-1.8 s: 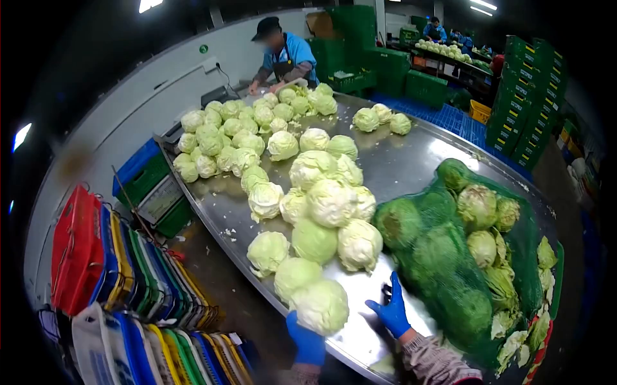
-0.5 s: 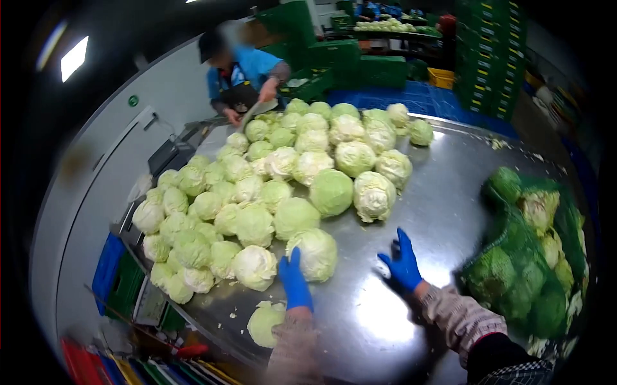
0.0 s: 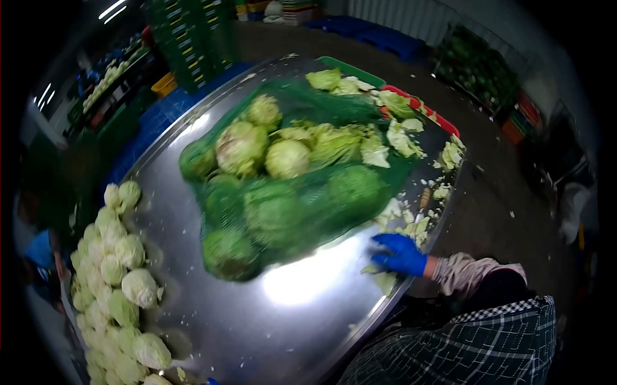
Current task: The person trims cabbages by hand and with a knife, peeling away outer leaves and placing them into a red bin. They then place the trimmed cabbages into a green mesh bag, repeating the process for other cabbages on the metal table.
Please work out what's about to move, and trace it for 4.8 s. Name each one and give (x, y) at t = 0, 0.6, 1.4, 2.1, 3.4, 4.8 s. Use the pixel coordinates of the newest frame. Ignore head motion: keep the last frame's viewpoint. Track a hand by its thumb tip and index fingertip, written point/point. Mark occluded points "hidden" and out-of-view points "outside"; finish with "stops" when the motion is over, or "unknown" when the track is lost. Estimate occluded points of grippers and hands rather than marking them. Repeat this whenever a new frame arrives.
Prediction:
curved trimming knife: (424, 200) (421, 215) (417, 145) (429, 128) (435, 133) (446, 126)
green mesh bag of cabbages: (289, 183) (308, 176) (328, 179) (341, 163) stops
leafy green cabbage: (355, 191) (355, 191) (363, 189) (403, 161) (422, 157) (423, 151)
left hand: (212, 381)/(205, 383) (348, 172)/(331, 185) (392, 197)/(392, 204) (420, 157)/(402, 147) (443, 152)/(411, 140) (444, 139)/(417, 135)
right hand: (373, 258)/(373, 240) (419, 207)/(413, 204) (413, 165)/(411, 167) (417, 147)/(409, 145) (443, 152)/(439, 149) (440, 141)/(431, 137)

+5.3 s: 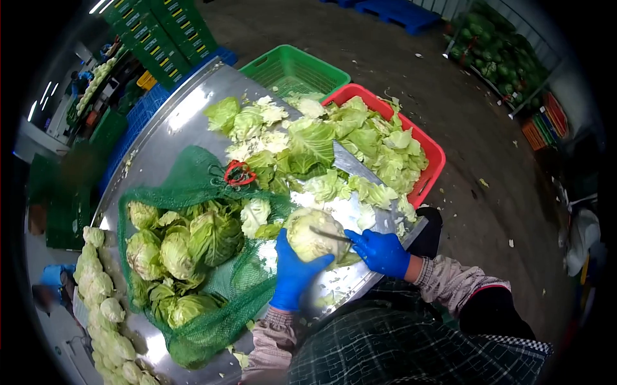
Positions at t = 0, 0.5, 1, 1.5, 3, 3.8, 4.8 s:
curved trimming knife: (334, 236) (337, 219) hidden hidden hidden (331, 202) (328, 216)
leafy green cabbage: (314, 237) (319, 227) (314, 249) (314, 250) (310, 250) (323, 258) (315, 258)
left hand: (330, 256)/(290, 229) (340, 235)/(294, 220) (320, 250)/(296, 237) (313, 259)/(287, 242) (325, 266)/(285, 233) (333, 279)/(297, 246) (334, 274)/(283, 253)
right hand: (357, 250)/(348, 232) (356, 232)/(353, 227) (336, 237)/(334, 229) (336, 192)/(338, 197) (340, 211)/(350, 190) (335, 217)/(341, 220) (334, 234)/(337, 229)

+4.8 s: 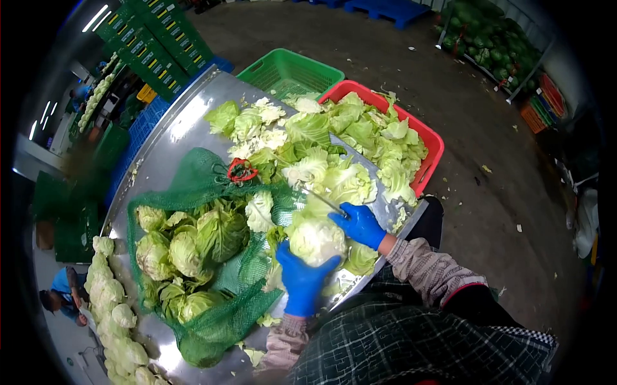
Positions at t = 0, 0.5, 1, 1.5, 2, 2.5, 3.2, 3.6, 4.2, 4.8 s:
curved trimming knife: (328, 203) (322, 212) (315, 222) (321, 217) (326, 211) (329, 197) (318, 225) (316, 241) (316, 236) (319, 231)
leafy green cabbage: (317, 244) (304, 243) (306, 237) (317, 254) (309, 243) (310, 247) (299, 258) (301, 253) (303, 257) (303, 260)
left hand: (337, 258)/(287, 241) (317, 259)/(283, 226) (328, 254)/(282, 228) (330, 276)/(287, 248) (324, 258)/(282, 235) (323, 264)/(285, 240) (292, 248)/(274, 242) (313, 260)/(280, 244) (324, 268)/(281, 248) (324, 274)/(276, 248)
right hand: (335, 221)/(338, 216) (328, 241)/(326, 215) (322, 232)/(327, 220) (331, 183)/(338, 177) (329, 234)/(327, 222) (327, 220)/(328, 219) (319, 242)/(319, 232) (313, 254)/(313, 229) (322, 250)/(321, 235) (317, 240)/(315, 226)

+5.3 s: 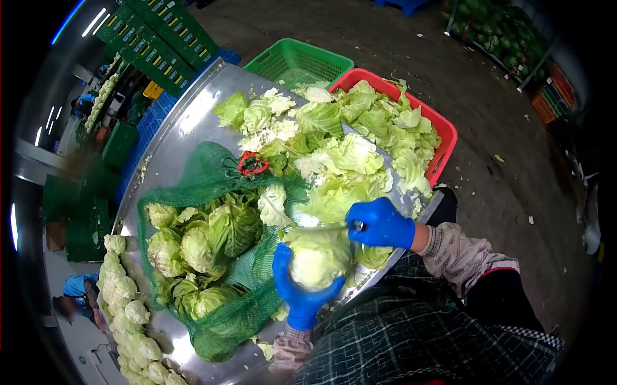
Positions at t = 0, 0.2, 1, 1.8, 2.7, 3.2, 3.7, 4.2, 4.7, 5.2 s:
curved trimming knife: (337, 227) hidden hidden (342, 232) (344, 206) (345, 191) (342, 213) (338, 234) (335, 256) (330, 255)
leafy green cabbage: (318, 258) (322, 257) (314, 261) (331, 242) (335, 238) (327, 261) (331, 260) (324, 274) stops
left hand: (338, 276)/(285, 248) (342, 275)/(292, 248) (335, 283)/(283, 255) (355, 254)/(302, 231) (358, 250)/(303, 230) (340, 270)/(299, 249) (350, 275)/(303, 251) (337, 293)/(299, 266) stops
right hand: (350, 231)/(352, 223) (347, 216)/(352, 200) (341, 240)/(340, 208) (352, 240)/(345, 213) (348, 221)/(350, 207) (341, 206)/(347, 187) (335, 256)/(334, 237) (339, 234)/(344, 204) (336, 274)/(338, 253) (344, 264)/(347, 256)

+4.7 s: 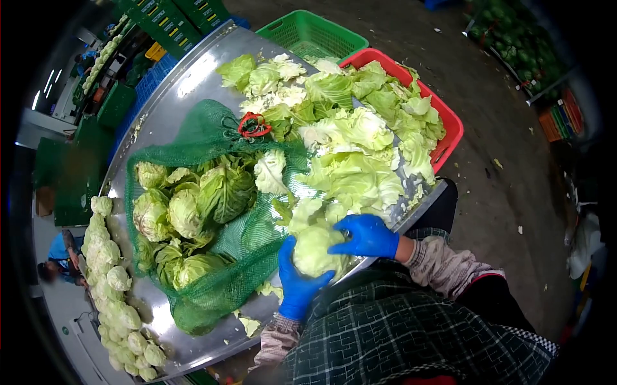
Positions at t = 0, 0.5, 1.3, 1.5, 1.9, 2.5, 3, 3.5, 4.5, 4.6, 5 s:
curved trimming knife: (333, 231) (327, 230) (351, 208) (320, 228) (346, 207) (344, 224) (355, 187) (331, 226) (350, 161) (351, 164) (354, 173)
leafy green cabbage: (319, 251) (320, 250) (322, 248) (323, 250) (321, 244) (322, 236) (332, 242) (321, 226) (318, 243) (323, 237) (327, 250)
left hand: (332, 273)/(293, 240) (335, 269)/(292, 243) (334, 275)/(306, 243) (335, 273)/(308, 242) (337, 270)/(297, 235) (295, 231)/(305, 223) (348, 260)/(306, 224) (341, 248)/(295, 212) (329, 251)/(294, 227) (343, 257)/(303, 222) (343, 266)/(302, 229)
right hand: (333, 251)/(336, 229) (341, 241)/(345, 234) (346, 210)/(350, 208) (333, 242)/(337, 227) (345, 229)/(349, 214) (336, 238)/(337, 213) (345, 193)/(352, 192) (346, 240)/(346, 205) (350, 187)/(360, 158) (329, 243)/(327, 193) (351, 188)/(359, 182)

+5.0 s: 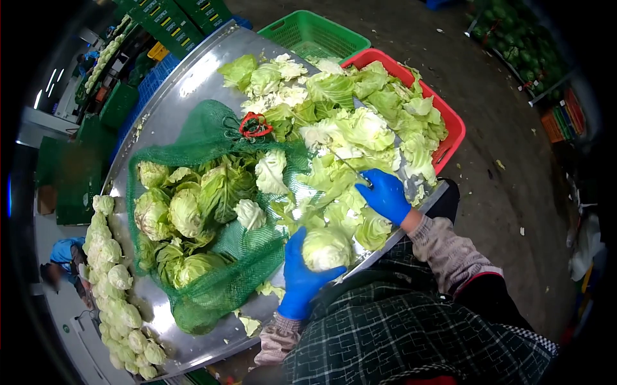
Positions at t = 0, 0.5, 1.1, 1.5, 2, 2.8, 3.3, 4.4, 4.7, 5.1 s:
curved trimming knife: (355, 173) (338, 235) (311, 224) (307, 203) (301, 173) (277, 200) (278, 177) (303, 156) (253, 239) (246, 237)
leafy green cabbage: (327, 250) (318, 253) (298, 229) (278, 224) (268, 237) (249, 272) (154, 360) (94, 327) stops
cabbage with brown blemishes: (201, 270) (201, 270) (201, 270) (201, 270) (201, 270) (201, 270) (201, 270) (201, 270) (203, 274) (234, 255)
left hand: (343, 267)/(302, 229) (320, 258)/(299, 233) (296, 244)/(259, 215) (262, 243)/(245, 216) (268, 260)/(228, 211) (220, 258)/(240, 219) (234, 281)/(251, 222) (139, 290)/(134, 288) (189, 281)/(179, 290) (217, 286)/(189, 280)
right hand: (352, 188)/(359, 182) (335, 254)/(334, 233) (320, 249)/(326, 206) (313, 239)/(317, 205) (303, 221)/(301, 189) (281, 236)/(271, 205) (290, 226)/(289, 214) (302, 169)/(297, 159) (263, 256)/(265, 247) (239, 254)/(243, 236)

